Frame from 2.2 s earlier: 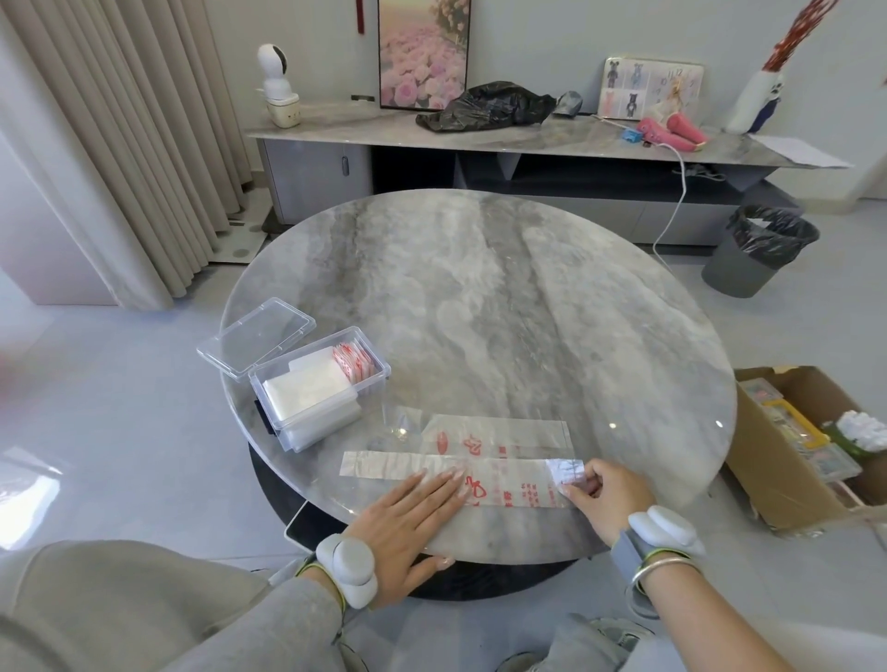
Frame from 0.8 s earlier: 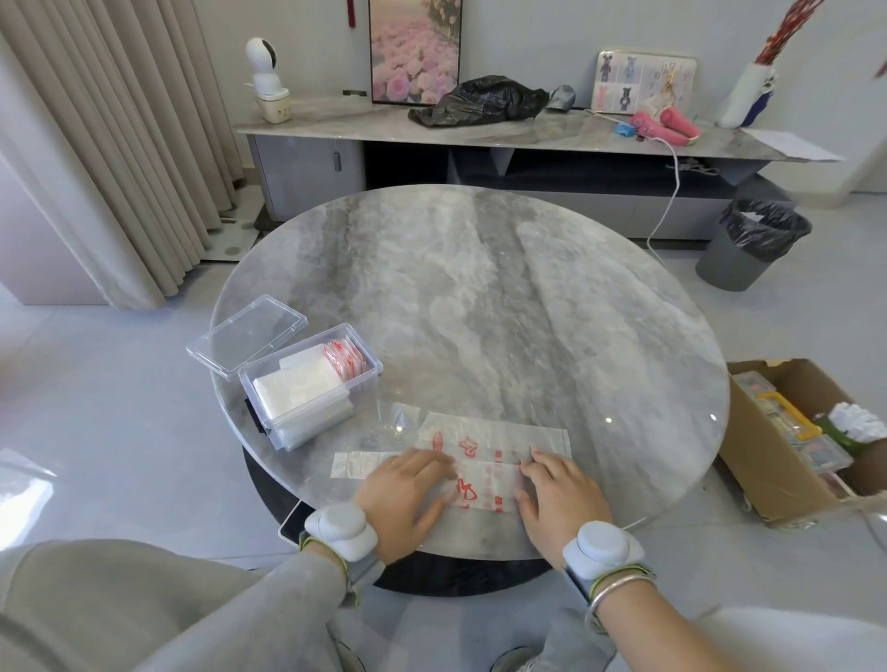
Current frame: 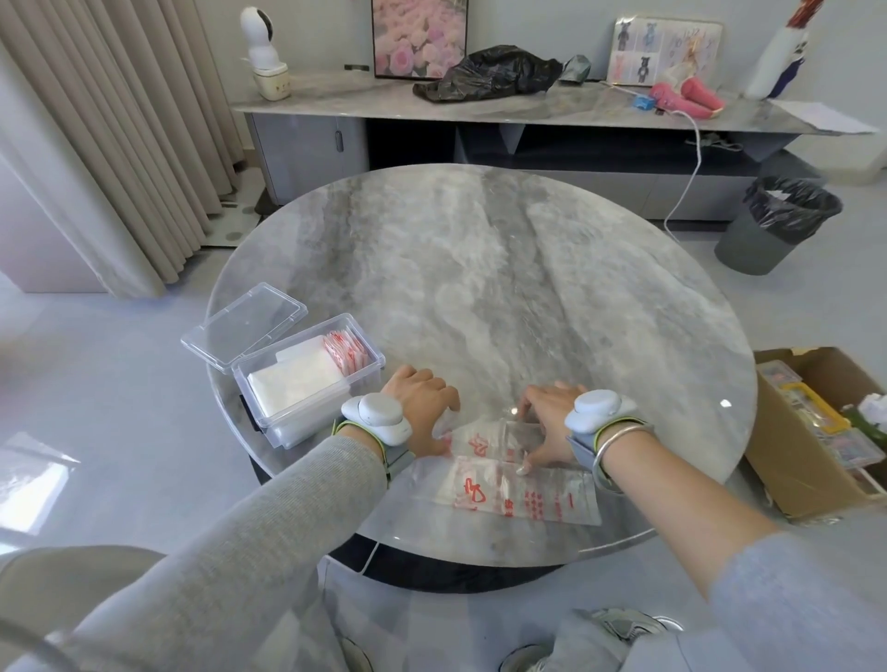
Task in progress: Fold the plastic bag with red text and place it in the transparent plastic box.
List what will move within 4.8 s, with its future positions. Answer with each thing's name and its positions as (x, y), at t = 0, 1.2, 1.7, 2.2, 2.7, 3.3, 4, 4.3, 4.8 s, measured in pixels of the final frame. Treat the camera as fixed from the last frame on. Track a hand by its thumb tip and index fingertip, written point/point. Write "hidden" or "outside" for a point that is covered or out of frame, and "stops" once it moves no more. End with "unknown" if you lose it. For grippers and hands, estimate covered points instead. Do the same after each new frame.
plastic bag with red text: (488, 472) (471, 481) (472, 481) (467, 467) (464, 468) (463, 472) (467, 454) stops
left hand: (458, 438)/(460, 397) (428, 483)/(442, 464) (438, 485)/(447, 461) (447, 492)/(455, 487) (419, 497)/(449, 485) (422, 560)/(454, 510) (449, 499)/(448, 497) (447, 493)/(457, 483) (451, 469)/(435, 435)
right hand: (516, 464)/(523, 412) (511, 490)/(509, 466) (507, 500)/(502, 483) (507, 484)/(501, 460) (495, 516)/(483, 501) (501, 519)/(475, 509) (491, 525)/(478, 503) (487, 513)/(479, 490) (477, 501)/(476, 462)

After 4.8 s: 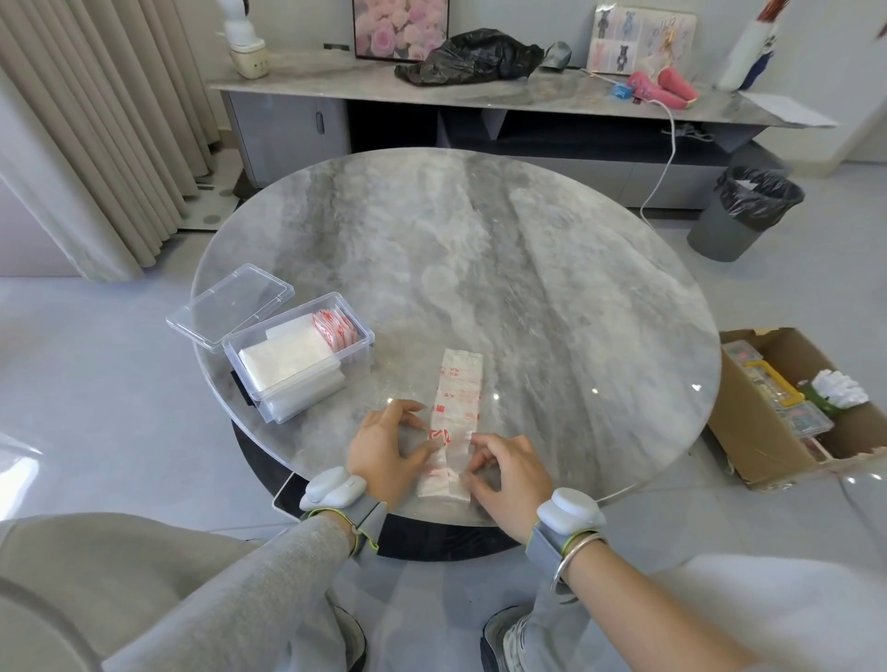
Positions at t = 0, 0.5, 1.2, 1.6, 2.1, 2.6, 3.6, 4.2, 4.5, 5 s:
plastic bag with red text: (453, 424) (451, 427) (454, 419) (455, 417) (456, 417) (455, 416) (460, 419) (476, 456) stops
left hand: (439, 440)/(423, 408) (417, 430)/(397, 391) (440, 441)/(436, 409) (438, 443)/(435, 430) (431, 447)/(436, 435) (431, 452)/(437, 432) (410, 473)/(438, 435) (457, 474)/(445, 469) (467, 472)/(447, 470) (457, 445)/(459, 449)
right hand: (464, 468)/(463, 433) (461, 471)/(470, 408) (460, 471)/(458, 425) (450, 517)/(456, 486) (456, 498)/(443, 471) (462, 495)/(448, 469) (468, 463)/(452, 456) (490, 429)/(491, 451) (495, 411)/(483, 441) (475, 472)/(495, 448)

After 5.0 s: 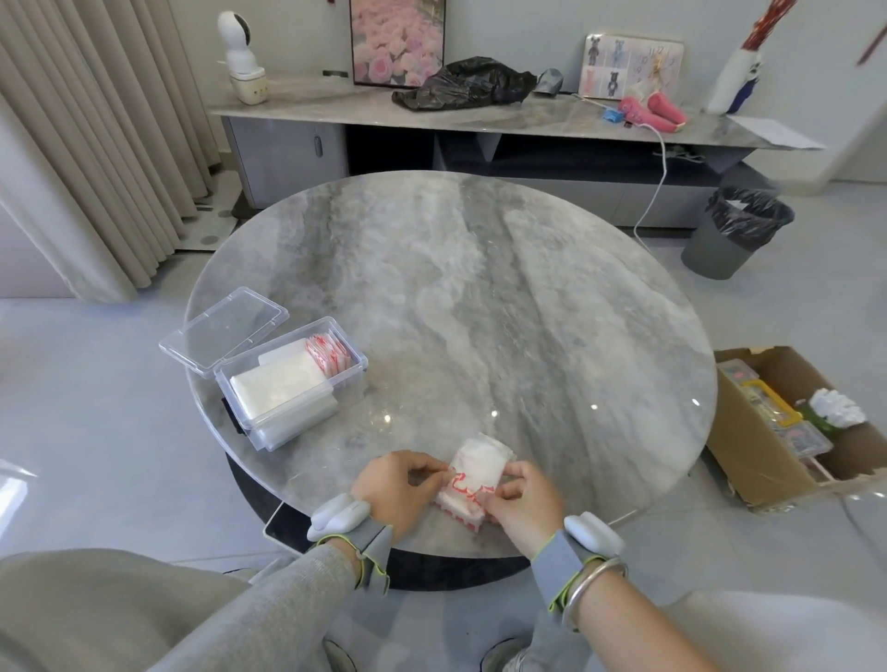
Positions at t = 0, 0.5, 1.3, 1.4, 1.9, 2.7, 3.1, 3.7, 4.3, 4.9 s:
plastic bag with red text: (473, 479) (479, 480) (480, 483) (481, 479) (472, 474) (457, 493) (457, 486) (461, 476) stops
left hand: (451, 472)/(453, 476) (449, 474)/(454, 451) (448, 492)/(463, 474) (451, 493)/(464, 474) (429, 507)/(459, 472) (450, 536)/(442, 497) (446, 537)/(439, 495) (441, 470)/(430, 483) (438, 481)/(450, 471) (437, 530)/(454, 478)
right hand: (470, 500)/(490, 475) (482, 492)/(505, 469) (472, 503)/(508, 471) (480, 500)/(514, 463) (485, 505)/(484, 474) (457, 555)/(459, 522) (474, 522)/(466, 520) (476, 467)/(474, 454) (471, 470)/(467, 458) (470, 487)/(474, 465)

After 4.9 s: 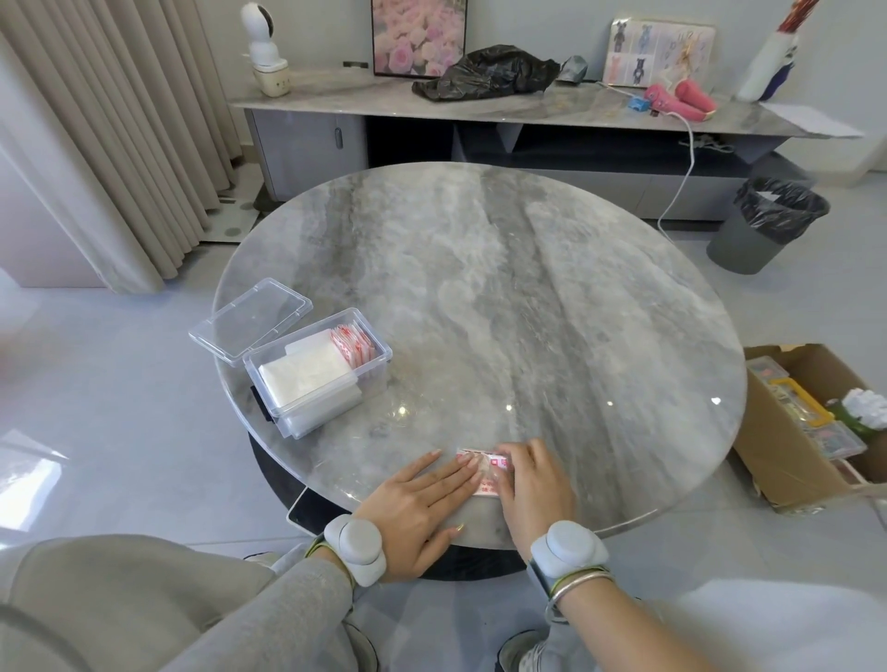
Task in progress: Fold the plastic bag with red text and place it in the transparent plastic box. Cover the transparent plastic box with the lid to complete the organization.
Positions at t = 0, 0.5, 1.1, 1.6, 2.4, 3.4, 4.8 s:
plastic bag with red text: (484, 471) (485, 468) (461, 438) (423, 402) (427, 361) (454, 385) (446, 398)
transparent plastic box: (317, 373) (317, 373) (317, 373) (317, 373) (328, 368) (413, 401) (410, 408)
left hand: (460, 521)/(477, 470) (460, 505)/(478, 470) (449, 419)/(426, 400) (401, 396)/(398, 401) (369, 382)/(373, 372) (435, 448)/(445, 411) (425, 449)/(423, 414)
right hand: (492, 479)/(496, 458) (515, 453)/(519, 436) (472, 443)/(492, 416) (431, 402)/(436, 405) (425, 361)/(425, 364) (463, 372)/(466, 366) (434, 357)/(446, 360)

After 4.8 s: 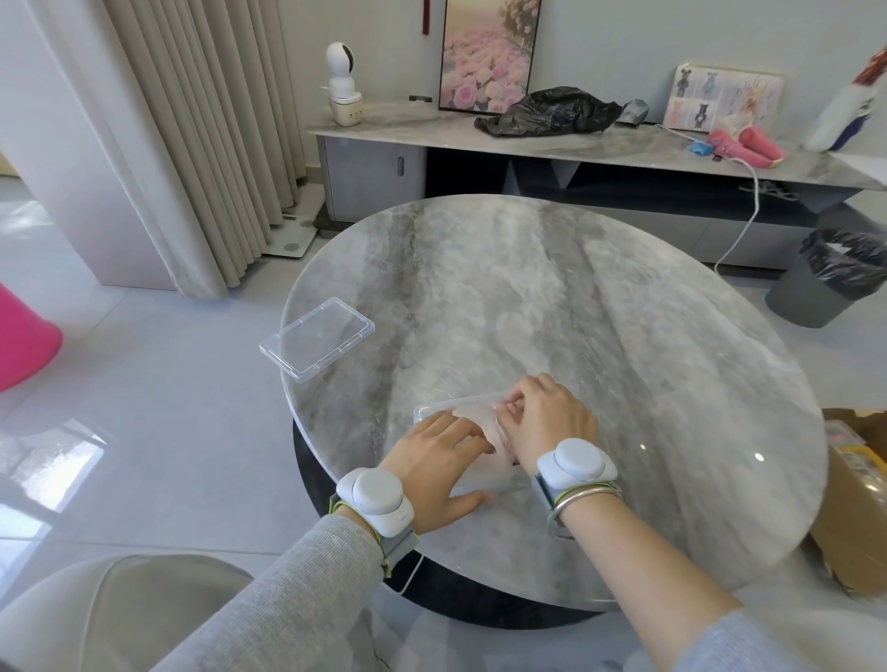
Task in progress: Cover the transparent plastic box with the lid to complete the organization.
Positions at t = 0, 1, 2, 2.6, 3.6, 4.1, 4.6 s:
plastic bag with red text: (504, 434) (510, 442) (529, 440) stops
transparent plastic box: (474, 443) (475, 448) (484, 448) (489, 454) (482, 464) (504, 449) (495, 449)
transparent plastic lid: (317, 338) (317, 338) (313, 343) (376, 407) (459, 423) (505, 436) (495, 440)
left hand: (489, 488)/(486, 450) (378, 373)/(360, 349) (362, 398)/(338, 364) (402, 422)/(355, 364) (482, 457)/(433, 374) (533, 481)/(498, 388) (530, 483)/(500, 386)
right hand: (502, 393)/(512, 396) (494, 436)/(500, 441) (463, 458)/(451, 453) (472, 458)/(452, 463) (546, 421)/(536, 406) (576, 431)/(560, 429) (556, 419)/(541, 446)

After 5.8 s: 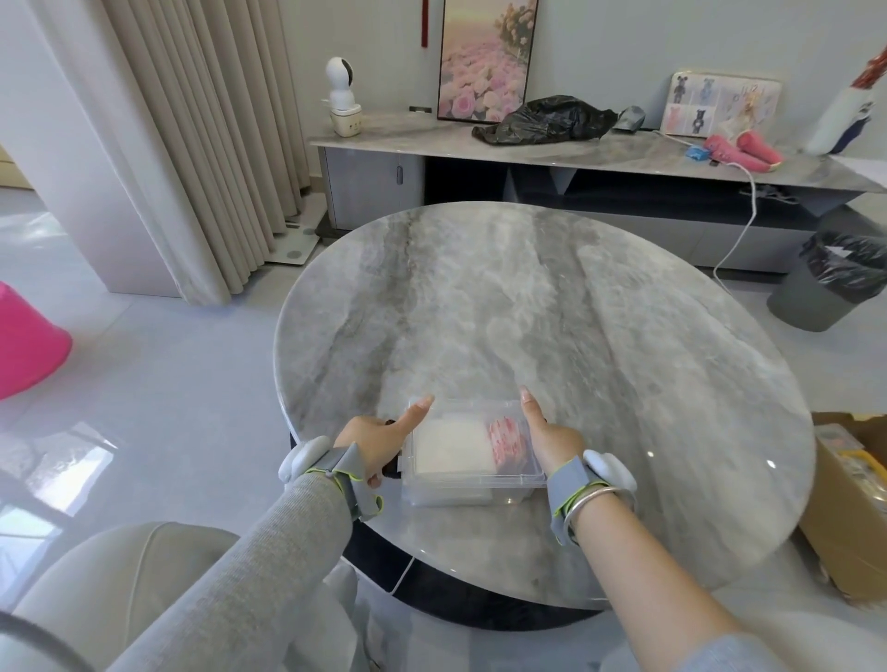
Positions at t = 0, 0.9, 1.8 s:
right hand: (525, 388)/(536, 453) (514, 405)/(540, 426) (519, 411)/(520, 467)

